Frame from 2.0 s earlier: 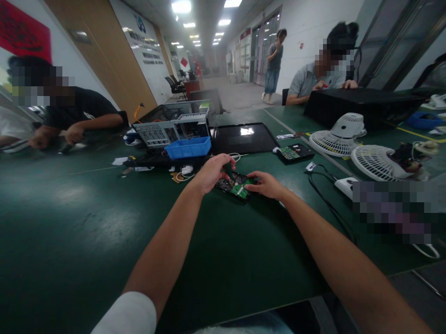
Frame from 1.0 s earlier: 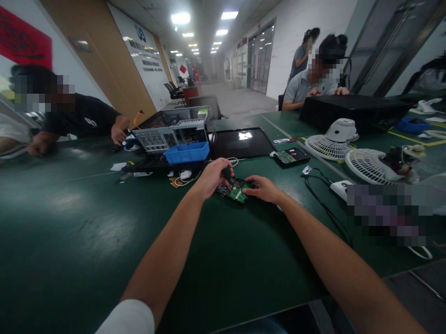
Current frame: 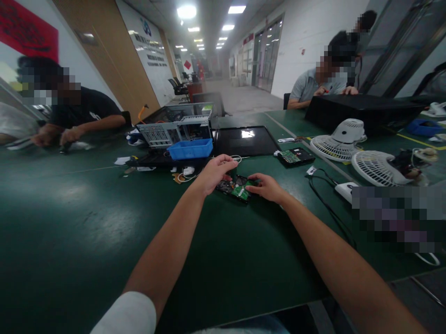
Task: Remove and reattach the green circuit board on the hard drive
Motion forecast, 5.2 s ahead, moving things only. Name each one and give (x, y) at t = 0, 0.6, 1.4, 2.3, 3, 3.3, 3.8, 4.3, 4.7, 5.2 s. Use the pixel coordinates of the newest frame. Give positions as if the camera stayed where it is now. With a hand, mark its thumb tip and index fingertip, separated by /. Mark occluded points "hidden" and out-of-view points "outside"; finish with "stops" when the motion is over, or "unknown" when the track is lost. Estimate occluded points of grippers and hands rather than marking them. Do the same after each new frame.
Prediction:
left hand: (238, 162)/(235, 164) (235, 161)/(235, 162) (235, 161)/(237, 163) (235, 162)/(236, 164) (237, 162)/(237, 165) (235, 164)/(238, 167) (230, 157)/(237, 165) (234, 163)/(239, 166) stops

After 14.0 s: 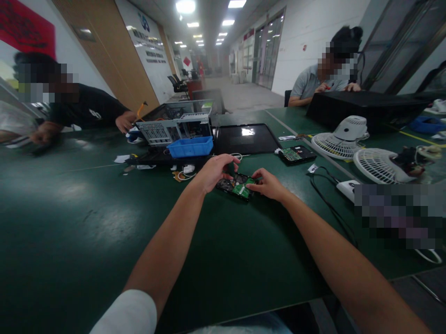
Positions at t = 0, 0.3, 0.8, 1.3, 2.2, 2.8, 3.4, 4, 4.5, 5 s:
right hand: (247, 186)/(253, 178) (247, 185)/(253, 175) (248, 186)/(254, 178) (249, 184)/(253, 179) (254, 180)/(255, 181) (256, 179)/(255, 181) (253, 180)/(255, 181) stops

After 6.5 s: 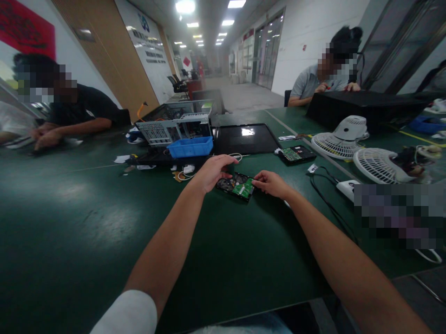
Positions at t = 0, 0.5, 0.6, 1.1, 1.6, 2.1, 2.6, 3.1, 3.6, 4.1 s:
right hand: (253, 182)/(255, 181) (252, 194)/(254, 180) stops

